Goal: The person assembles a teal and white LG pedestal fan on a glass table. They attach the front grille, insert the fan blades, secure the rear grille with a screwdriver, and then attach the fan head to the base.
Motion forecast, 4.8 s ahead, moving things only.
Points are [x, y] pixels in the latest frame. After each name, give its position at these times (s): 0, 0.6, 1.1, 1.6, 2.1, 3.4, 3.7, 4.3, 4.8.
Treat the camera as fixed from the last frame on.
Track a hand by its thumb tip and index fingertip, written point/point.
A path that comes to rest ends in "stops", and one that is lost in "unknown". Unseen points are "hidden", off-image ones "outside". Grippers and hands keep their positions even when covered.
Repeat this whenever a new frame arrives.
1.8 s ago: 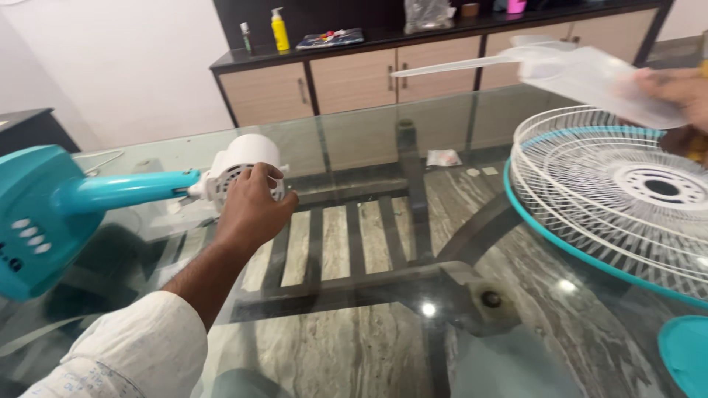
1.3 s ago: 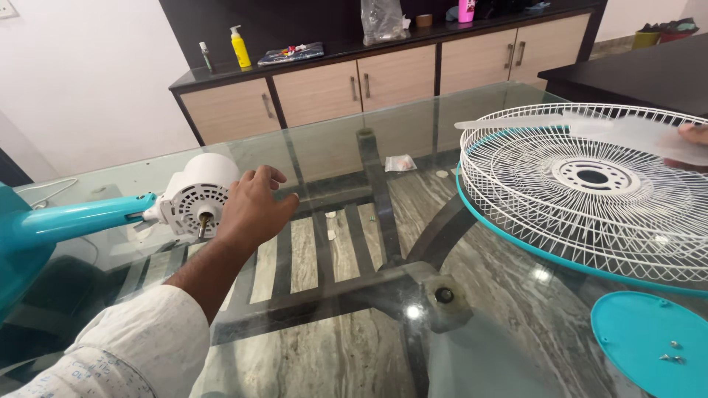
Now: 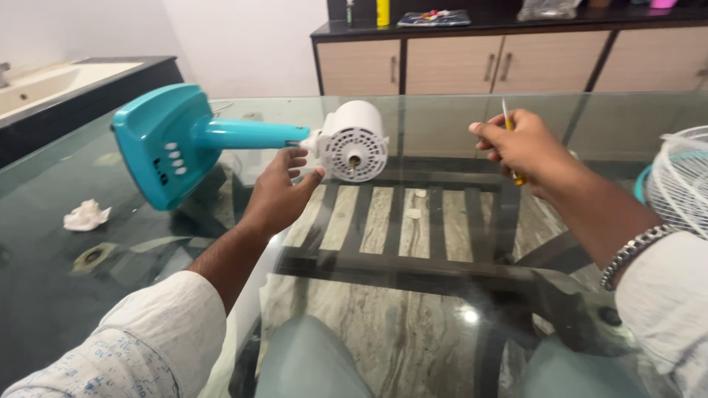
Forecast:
teal and white fan body: [238, 135] [238, 135] [246, 141] [247, 142] [247, 144] [388, 145] [398, 152] [409, 158] [423, 176]
yellow screwdriver: [512, 142] [410, 178] [394, 186] [396, 189] [394, 183] [571, 195] [605, 166] [587, 188] [591, 163]
left hand: [321, 171]/[301, 154] [278, 168]/[256, 141] [226, 170]/[201, 140] [187, 178]/[143, 130] [169, 165]/[108, 125] [342, 170]/[295, 124] [311, 118]/[315, 100] [326, 192]/[362, 134] [399, 208]/[393, 147]
right hand: [474, 127]/[488, 130] [369, 146]/[392, 166] [357, 149]/[373, 167] [365, 156]/[375, 168] [359, 168]/[379, 165] [539, 170]/[568, 170] [552, 154]/[586, 155] [563, 191]/[561, 181] [568, 170]/[570, 164]

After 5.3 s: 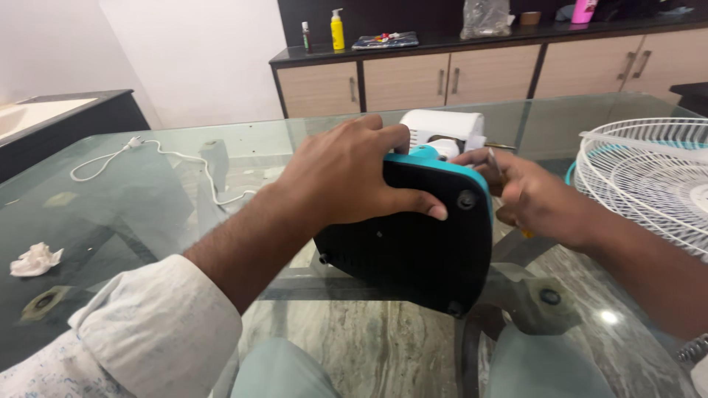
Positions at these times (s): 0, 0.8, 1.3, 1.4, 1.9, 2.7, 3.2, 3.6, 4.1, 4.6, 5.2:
teal and white fan body: [409, 210] [434, 180] [443, 177] [444, 178] [432, 182] [425, 174] [413, 170] [408, 170] stops
yellow screwdriver: [509, 193] [555, 144] [561, 135] [561, 136] [545, 134] [469, 212] [422, 222] [390, 222] [381, 221] [381, 220] [387, 205]
black rubber foot with screw: hidden hidden [375, 158] [375, 160] [380, 172] [346, 173] stops
left hand: [437, 221]/[397, 157] [383, 169]/[367, 107] [390, 190]/[390, 129] [387, 189]/[389, 131] [388, 207]/[384, 142] [388, 202]/[385, 139] [367, 199]/[368, 138] [354, 202]/[356, 140] stops
right hand: [484, 196]/[453, 168] [512, 170]/[502, 141] [521, 158]/[508, 130] [522, 159]/[510, 133] [502, 152]/[506, 118] [462, 196]/[439, 188] [417, 185]/[390, 218] [386, 185]/[364, 217] [380, 188]/[355, 215] [375, 187]/[355, 215] [375, 184]/[360, 192]

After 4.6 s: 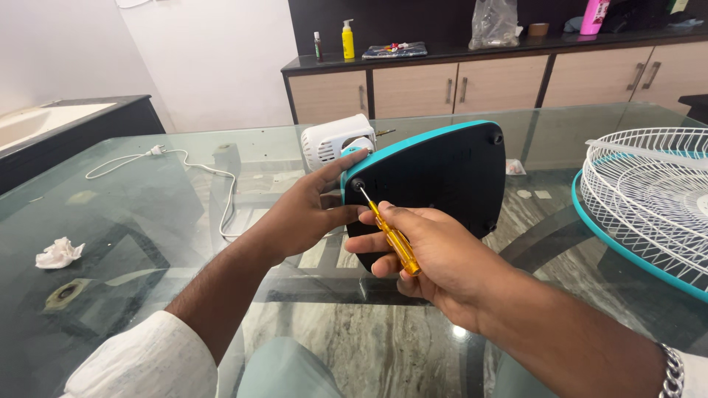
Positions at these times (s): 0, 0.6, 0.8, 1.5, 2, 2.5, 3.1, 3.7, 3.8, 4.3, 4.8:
yellow screwdriver: [391, 232] [398, 217] [398, 220] [388, 231] [392, 232] [394, 228] [399, 235] [421, 233] [421, 233] [400, 233] [398, 227]
left hand: [362, 213]/[365, 152] [363, 212]/[365, 151] [365, 215]/[366, 151] [361, 215]/[367, 149] [364, 215]/[366, 149] [360, 215]/[366, 150] [364, 216]/[365, 150] [360, 198]/[369, 178] stops
right hand: [386, 199]/[365, 226] [385, 197]/[371, 204] [383, 197]/[373, 207] [380, 205]/[360, 217] [380, 207]/[363, 218] [374, 201]/[366, 212] [373, 209]/[367, 221] [393, 199]/[412, 227] [395, 200]/[399, 222] [385, 203]/[366, 215] [385, 203]/[365, 211]

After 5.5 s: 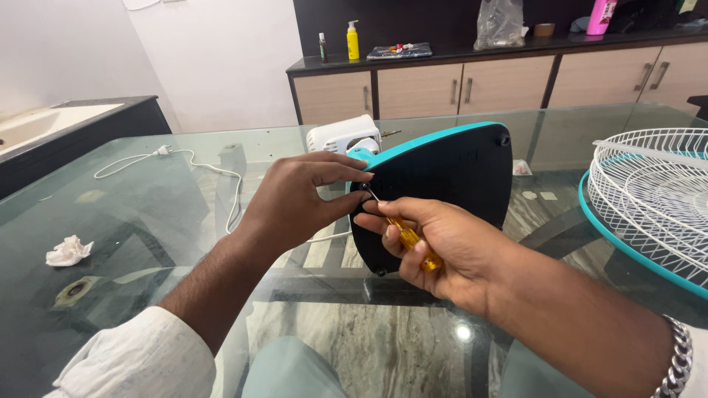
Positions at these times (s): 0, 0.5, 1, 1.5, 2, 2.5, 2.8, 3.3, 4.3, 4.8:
yellow screwdriver: [404, 230] [406, 226] [408, 228] [407, 228] [405, 227] [402, 232] [408, 228] [401, 233] [398, 233] [415, 242]
right hand: [387, 204]/[375, 219] [390, 198]/[376, 208] [394, 203]/[378, 206] [394, 204]/[376, 203] [390, 201]/[375, 204] [383, 208]/[388, 204] [393, 198]/[374, 201] [371, 211]/[379, 196] [365, 213]/[380, 193] [393, 199]/[379, 208]

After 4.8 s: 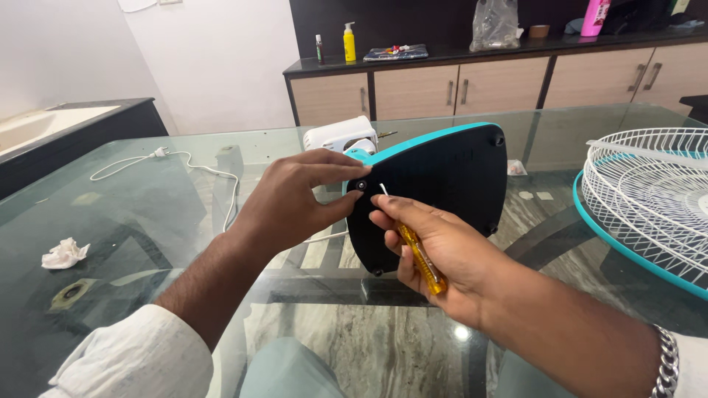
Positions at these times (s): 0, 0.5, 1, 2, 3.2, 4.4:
teal and white fan body: [421, 181] [425, 183] [426, 183] [427, 182] [411, 201] [411, 201]
yellow screwdriver: [414, 241] [427, 237] [425, 238] [426, 212] [356, 277] [278, 266]
black rubber foot with screw: [361, 185] [362, 189] [366, 195] [369, 201] [187, 268] [162, 297]
left hand: [362, 197]/[369, 172] [365, 202]/[372, 177] [365, 201]/[363, 193] [369, 209]/[368, 192] [197, 276]/[195, 263] [172, 301]/[164, 282]
right hand: [392, 199]/[378, 208] [400, 194]/[379, 211] [393, 195]/[376, 210] [378, 205]/[375, 199] [307, 253]/[303, 275] [269, 274]/[260, 258]

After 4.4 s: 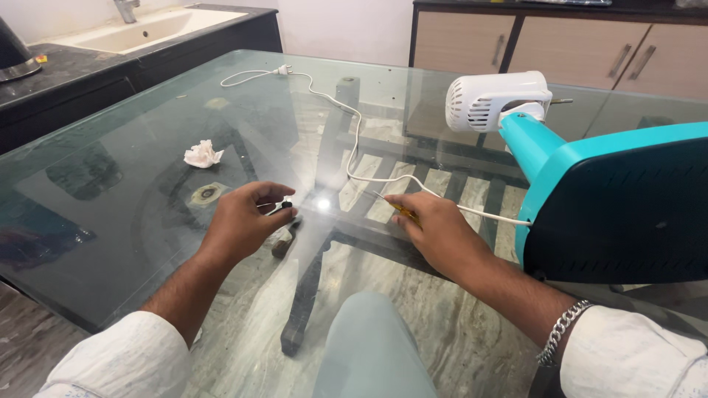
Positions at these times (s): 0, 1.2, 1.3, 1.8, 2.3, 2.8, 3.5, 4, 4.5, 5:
teal and white fan body: [592, 182] [592, 182] [592, 182] [598, 195] [601, 200] [563, 201] stops
yellow screwdriver: [405, 212] outside outside outside outside outside outside outside outside outside
left hand: [295, 213]/[289, 193] outside outside outside outside outside outside outside outside outside
right hand: [396, 219]/[387, 198] outside outside outside outside outside outside outside outside outside

